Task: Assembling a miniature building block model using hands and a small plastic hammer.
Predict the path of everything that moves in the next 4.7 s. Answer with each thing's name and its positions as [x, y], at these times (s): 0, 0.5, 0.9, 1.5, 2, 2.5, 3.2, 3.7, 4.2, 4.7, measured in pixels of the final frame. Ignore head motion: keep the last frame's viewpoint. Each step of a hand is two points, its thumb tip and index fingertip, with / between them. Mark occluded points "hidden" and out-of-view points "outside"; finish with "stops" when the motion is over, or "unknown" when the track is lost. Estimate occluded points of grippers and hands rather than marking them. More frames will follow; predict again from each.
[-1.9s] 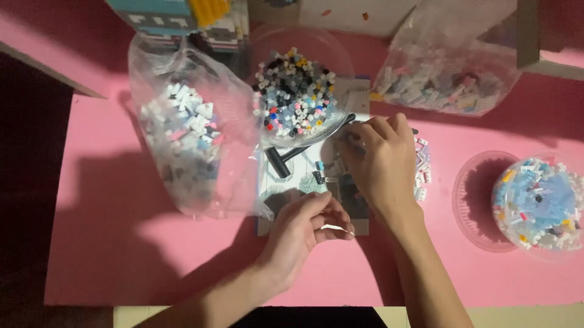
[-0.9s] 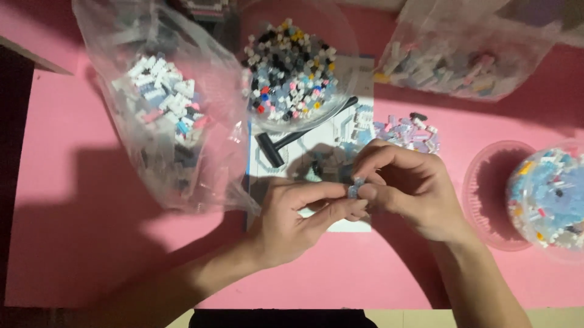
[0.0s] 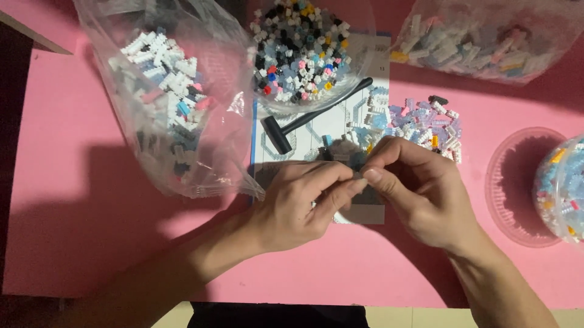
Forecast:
translucent light blue mini brick: [358, 175] [363, 172] [363, 182] [357, 181] [360, 185] [351, 188] [354, 184] [356, 191] [364, 207] [347, 185]
translucent light blue mini brick: [360, 174] [367, 171] [368, 181] [361, 180] [366, 185] [357, 191] [359, 181] [362, 194] [367, 207] hidden
left hand: [359, 186]/[348, 191] [353, 175]/[340, 194] [353, 182]/[330, 202] [349, 179]/[324, 199] [351, 177]/[324, 199] [339, 168]/[317, 196] [341, 168]/[326, 189] [345, 172]/[328, 195] [356, 192]/[328, 206] [338, 172]/[337, 179]
right hand: [368, 172]/[368, 179] [374, 173]/[367, 179] [371, 187]/[383, 207] [363, 182]/[381, 206] [367, 191]/[369, 213] [358, 197]/[365, 186] [367, 187]/[368, 214] [367, 210]/[362, 211] [383, 197]/[361, 217] [357, 184]/[349, 207]

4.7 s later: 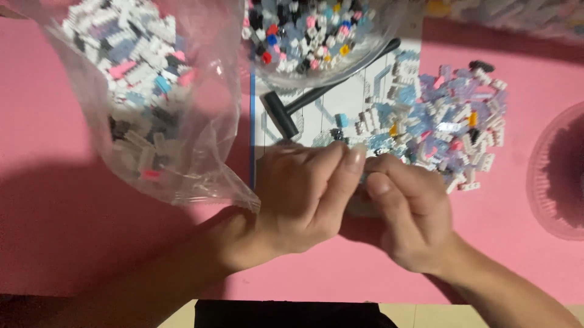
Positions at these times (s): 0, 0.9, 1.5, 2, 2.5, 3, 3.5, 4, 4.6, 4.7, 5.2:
translucent light blue mini brick: [363, 179] hidden hidden hidden hidden hidden hidden hidden hidden hidden [359, 166]
left hand: [353, 165]/[351, 172] [356, 157]/[329, 185] [397, 212]/[369, 163] [356, 147]/[342, 157] [361, 156]/[348, 156] [364, 160]/[336, 172] [363, 154]/[344, 166] [364, 147]/[337, 164] [360, 155]/[333, 168] [361, 154]/[332, 171] [353, 144]/[323, 179]
right hand: [377, 179]/[365, 203] [371, 178]/[371, 209] [375, 156]/[389, 199] [365, 166]/[369, 174] [366, 170]/[369, 187] [372, 173]/[366, 190] [366, 166]/[375, 190] [365, 162]/[366, 184] [361, 166]/[364, 188] [363, 168]/[362, 189] [365, 176]/[372, 156]

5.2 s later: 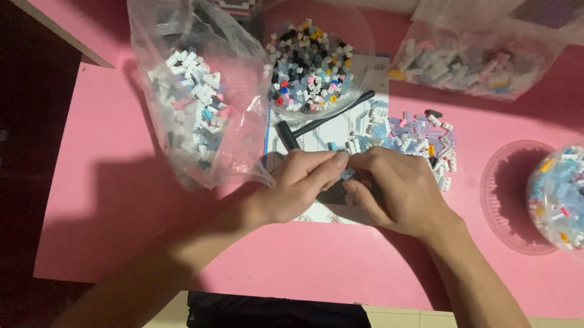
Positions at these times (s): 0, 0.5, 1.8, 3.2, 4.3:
small black plastic hammer: [316, 123] [316, 123] [335, 225] [343, 230] [371, 215]
translucent light blue mini brick: [346, 175] hidden [280, 216] stops
translucent light blue mini brick: [349, 172] hidden [283, 216] [282, 214] [279, 211]
left hand: [341, 157]/[320, 184] [340, 187]/[339, 179] [275, 222]/[274, 224] [274, 217]/[269, 229] [277, 219]/[275, 221]
right hand: [350, 182]/[356, 169] [348, 194]/[361, 185] [373, 257]/[372, 249] [378, 256]/[376, 260] [405, 251]/[401, 251]

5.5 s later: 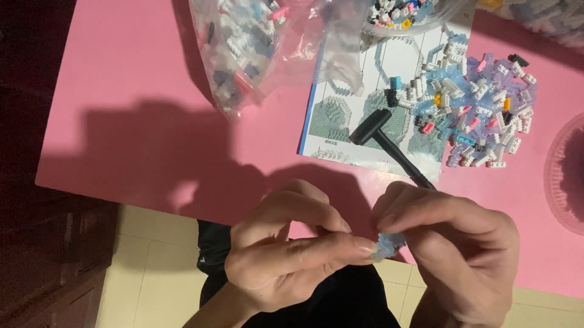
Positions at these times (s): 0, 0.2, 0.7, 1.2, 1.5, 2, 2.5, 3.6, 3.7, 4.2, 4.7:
small black plastic hammer: [394, 151] [394, 151] [394, 151] [394, 151] [394, 151] [394, 151] [394, 151] [394, 151] [394, 151] [394, 151] [388, 168]
translucent light blue mini brick: [383, 249] [385, 252] [377, 227] [378, 202] [373, 198] [355, 189] hidden [300, 248] stops
translucent light blue mini brick: [393, 241] [396, 244] [391, 228] [387, 205] [380, 197] [359, 189] hidden [301, 250] [302, 250] stops
left hand: [372, 255]/[365, 237] [368, 258]/[368, 239] [363, 225]/[369, 208] [361, 201]/[357, 217] [361, 201]/[359, 222] [346, 180]/[322, 203] [343, 222]/[339, 226] [284, 228]/[303, 233] [290, 231]/[304, 230] [295, 234]/[310, 233] [296, 231]/[313, 234]
right hand: [416, 232]/[387, 229] [420, 249]/[393, 229] [412, 228]/[400, 229] [406, 202]/[390, 209] [391, 193]/[382, 205] [379, 183]/[368, 196] [392, 229]/[407, 219] [301, 255]/[313, 243] [301, 254]/[314, 243] [301, 253]/[313, 242] [417, 183]/[424, 180]

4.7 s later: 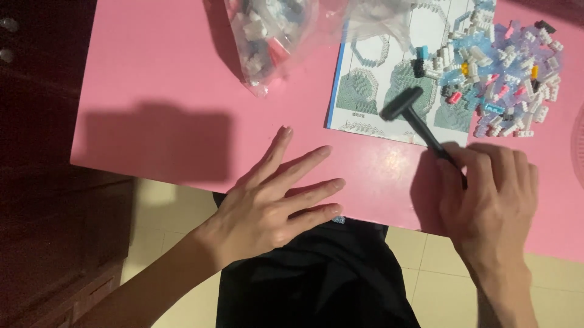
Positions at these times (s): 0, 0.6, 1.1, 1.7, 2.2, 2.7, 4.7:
small black plastic hammer: [425, 133] [405, 281] [395, 252] [394, 295] [379, 266] [369, 262] [380, 272]
right hand: [445, 155]/[453, 151] [430, 301]/[404, 307] [421, 276]/[406, 282] [409, 293]/[406, 299] [401, 291]/[401, 287] [400, 289]/[396, 296] [414, 287]/[396, 284]

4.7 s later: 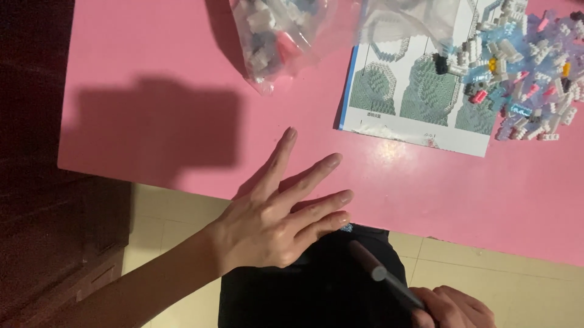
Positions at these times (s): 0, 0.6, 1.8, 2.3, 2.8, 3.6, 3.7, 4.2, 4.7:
small black plastic hammer: [391, 282] [385, 286] [461, 167] [448, 152] stops
translucent light blue mini brick: [347, 226] [344, 227] hidden hidden hidden [430, 229] [466, 220] [534, 169] [578, 178]
translucent light blue mini brick: [348, 230] [345, 229] hidden hidden hidden hidden hidden [535, 196] [583, 185]
left hand: [344, 220]/[347, 212] [341, 220]/[349, 211] [344, 219]/[342, 221] [259, 234]/[271, 232] [226, 226]/[228, 221] [430, 230]/[426, 219] [468, 218]/[464, 209] [532, 174]/[534, 159] [569, 182]/[572, 167]
right hand: [425, 296]/[406, 292] [410, 295]/[399, 293] [490, 201]/[486, 199] [324, 249]/[329, 239] [307, 247]/[307, 237] [468, 222]/[456, 214] [475, 197]/[466, 167] [536, 207]/[540, 190] [582, 197]/outside

